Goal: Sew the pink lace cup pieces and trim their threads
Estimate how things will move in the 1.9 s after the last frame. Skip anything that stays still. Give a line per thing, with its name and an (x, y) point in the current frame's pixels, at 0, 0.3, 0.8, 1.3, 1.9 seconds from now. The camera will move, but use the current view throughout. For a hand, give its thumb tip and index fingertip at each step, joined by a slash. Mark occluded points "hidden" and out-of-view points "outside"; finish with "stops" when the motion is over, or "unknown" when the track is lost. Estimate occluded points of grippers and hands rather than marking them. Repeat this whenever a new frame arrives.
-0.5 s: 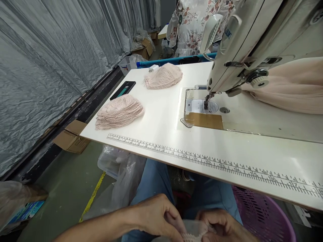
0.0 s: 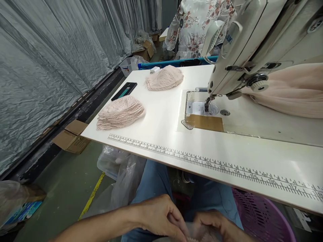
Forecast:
pink lace cup piece with sheer lining: (194, 237) (190, 235) (185, 237) (185, 238) (185, 235)
left hand: outside/(191, 240) outside/(188, 236) outside/(180, 234) (171, 241)/(176, 235) (169, 227)/(171, 226)

